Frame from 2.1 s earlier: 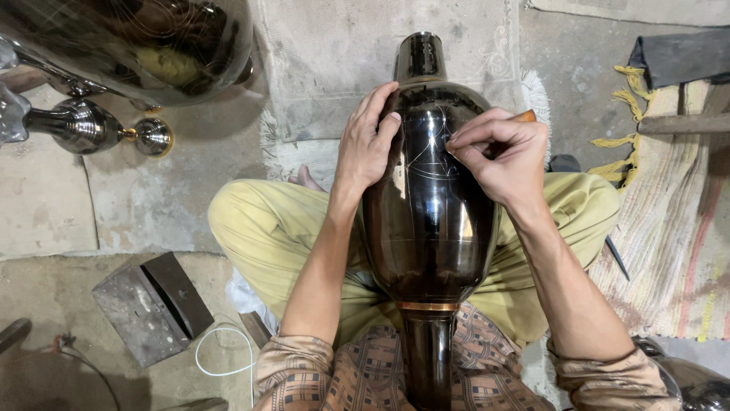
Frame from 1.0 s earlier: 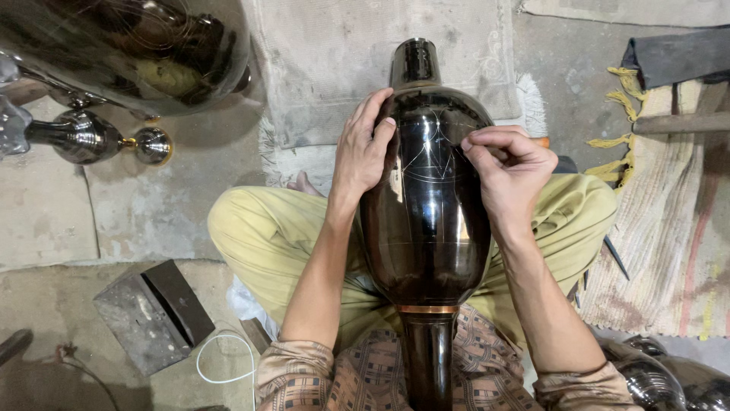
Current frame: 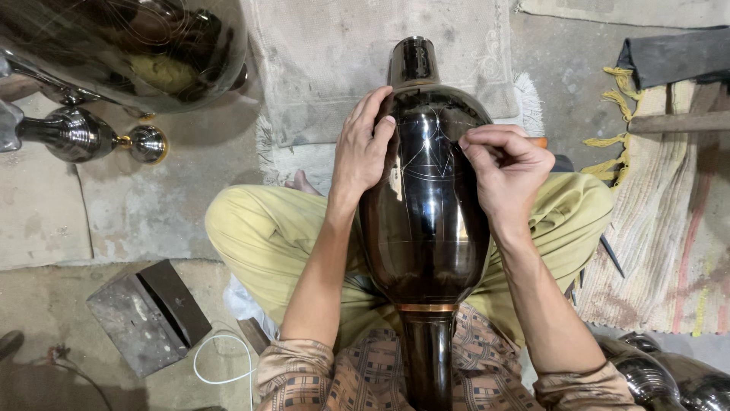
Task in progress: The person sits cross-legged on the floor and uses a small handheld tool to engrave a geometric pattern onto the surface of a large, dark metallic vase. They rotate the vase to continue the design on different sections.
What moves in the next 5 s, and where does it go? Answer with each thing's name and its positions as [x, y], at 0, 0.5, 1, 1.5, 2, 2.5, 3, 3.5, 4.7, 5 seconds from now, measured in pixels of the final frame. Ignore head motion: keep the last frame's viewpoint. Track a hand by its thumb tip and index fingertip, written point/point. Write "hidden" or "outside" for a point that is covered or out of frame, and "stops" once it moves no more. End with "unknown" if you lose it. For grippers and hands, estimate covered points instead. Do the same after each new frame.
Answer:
large dark metallic vase with copper rings: [424, 202] [425, 202] [424, 202] [423, 202] [424, 201] [425, 201] [418, 196] [418, 195] stops
engraving tool with orange handle: [511, 143] [509, 150] [507, 156] [505, 157] [504, 160] [548, 151] [516, 164] [517, 190] [454, 319] [469, 314]
left hand: [388, 118]/[385, 88] [389, 118]/[384, 88] [388, 118]/[384, 88] [389, 118]/[384, 87] [389, 117]/[384, 87] [376, 109]/[363, 87] [355, 123]/[351, 106] [340, 129]/[352, 114] [387, 89]/[378, 77] [375, 88]/[366, 78]
right hand: [468, 142]/[469, 137] [465, 153]/[464, 150] [464, 155]/[461, 154] [461, 160]/[460, 158] [457, 162]/[458, 163] [529, 137]/[528, 132] [500, 153]/[492, 148] [495, 180]/[496, 164] [430, 367]/[442, 343] [443, 359]/[445, 341]

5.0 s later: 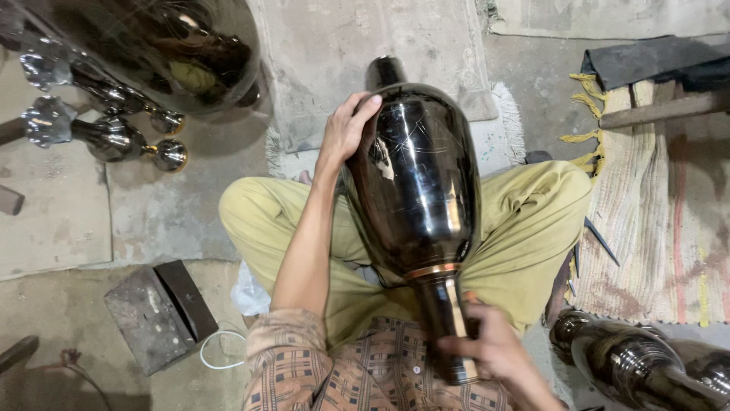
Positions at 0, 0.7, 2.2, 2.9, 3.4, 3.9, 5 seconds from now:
large dark metallic vase with copper rings: [414, 186] [424, 198] [447, 250] [474, 219] [468, 216] stops
engraving tool with orange handle: [470, 304] [537, 317] [610, 248] [547, 228] [546, 226] [543, 230] [536, 222]
left hand: [375, 99]/[368, 95] [353, 115]/[339, 107] [302, 205]/[259, 186] [423, 213]/[389, 162] [418, 209]/[384, 162] [416, 207]/[384, 162] [414, 202]/[384, 157]
right hand: [446, 346]/[449, 333] [501, 357]/[526, 322] [588, 275]/[581, 239] [513, 227]/[534, 200] [502, 218]/[512, 211] [502, 219]/[512, 215] [494, 220]/[503, 216]

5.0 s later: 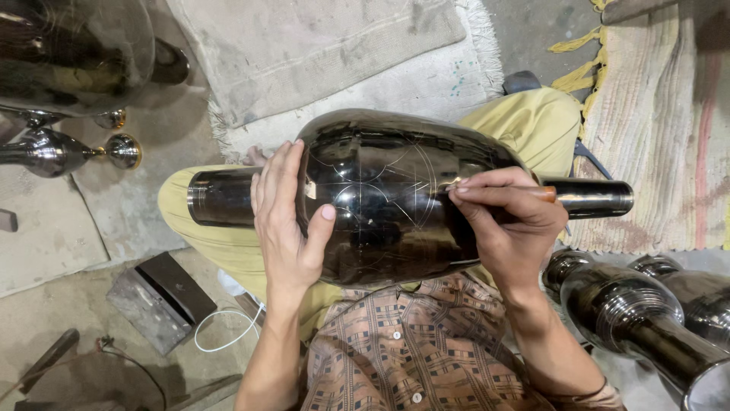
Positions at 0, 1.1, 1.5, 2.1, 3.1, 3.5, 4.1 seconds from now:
engraving tool with orange handle: [509, 192] [504, 187] [503, 182] [500, 175] [499, 172] [503, 171] [517, 239]
left hand: [334, 205]/[294, 141] [331, 198]/[295, 139] [331, 198]/[295, 139] [330, 191]/[295, 132] [329, 191]/[294, 132] [331, 193]/[294, 132] [331, 186]/[295, 127]
right hand: [456, 191]/[463, 189] [454, 200]/[457, 200] [459, 197]/[458, 200] [462, 191]/[457, 196] [459, 197]/[460, 202] [465, 200]/[465, 203] [464, 218]/[476, 218]

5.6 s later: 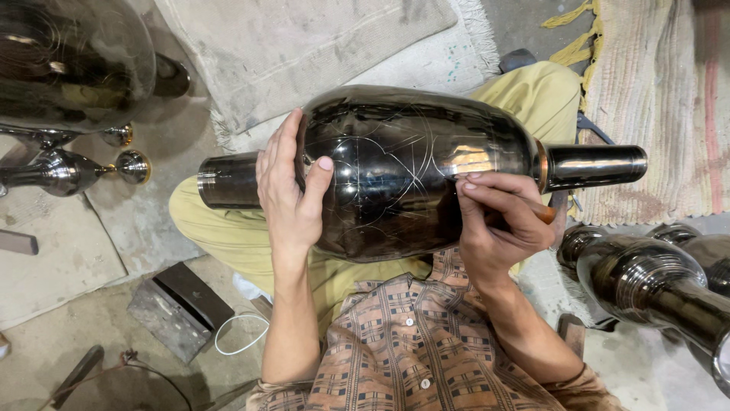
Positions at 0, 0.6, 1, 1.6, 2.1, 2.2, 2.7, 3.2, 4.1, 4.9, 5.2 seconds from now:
engraving tool with orange handle: [513, 200] [509, 197] [509, 196] [506, 196] [504, 194] [503, 192] [500, 195] [502, 199] [501, 193] [500, 194] [504, 188]
right hand: [457, 182]/[468, 185] [453, 188]/[462, 192] [454, 191]/[460, 193] [451, 192]/[457, 195] [450, 192]/[455, 196] [451, 193]/[455, 197] [451, 198]/[453, 203] [452, 204]/[455, 210] [456, 202]/[457, 209] [464, 205]/[459, 218] [468, 202]/[464, 209]

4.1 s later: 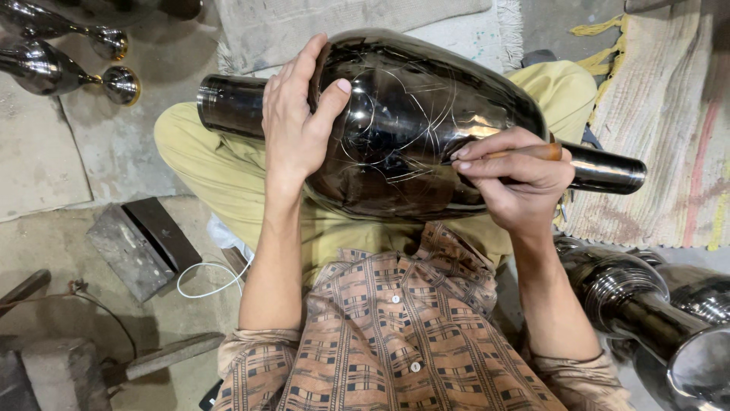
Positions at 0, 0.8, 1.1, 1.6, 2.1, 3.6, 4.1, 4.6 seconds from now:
large dark metallic vase with copper rings: [421, 128] [421, 128] [422, 127] [431, 130] [425, 115] [399, 200] [406, 180] [403, 173]
engraving tool with orange handle: [511, 155] [511, 156] [516, 150] [675, 196] [698, 173] [686, 202] [656, 178] [670, 162]
left hand: [346, 87]/[320, 38] [344, 87]/[319, 35] [343, 86]/[319, 36] [329, 82]/[320, 31] [281, 53]/[275, 58] [244, 177]/[229, 181] [341, 225]/[289, 155] [354, 186]/[300, 129]
right hand: [465, 162]/[466, 165] [472, 165]/[466, 174] [476, 162]/[473, 166] [623, 165]/[646, 154] [632, 160]/[666, 148] [659, 152]/[645, 175] [640, 138]/[621, 158] [626, 143]/[635, 150]

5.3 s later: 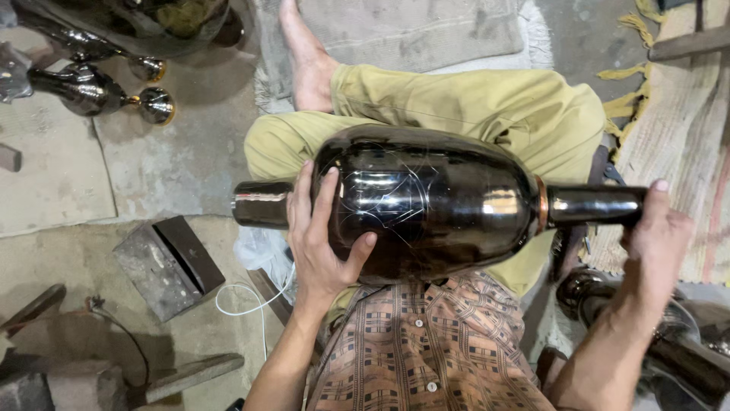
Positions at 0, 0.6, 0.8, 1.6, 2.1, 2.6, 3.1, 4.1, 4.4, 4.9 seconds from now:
engraving tool with orange handle: [612, 209] [543, 215] [507, 204] [505, 205] [504, 205] [503, 203] [502, 201] [496, 197] stops
left hand: [378, 232]/[331, 168] [385, 210]/[339, 156] [385, 207]/[339, 154] [384, 205]/[339, 151] [385, 203]/[340, 151] [384, 202]/[339, 149] stops
right hand: [663, 189]/[630, 214] [495, 209]/[512, 193] [460, 196]/[473, 183] [455, 195]/[462, 190] [457, 194]/[462, 190] [454, 198]/[458, 194] [453, 203]/[455, 200] [450, 202]/[452, 200] [451, 207]/[448, 205] [449, 206]/[451, 207]

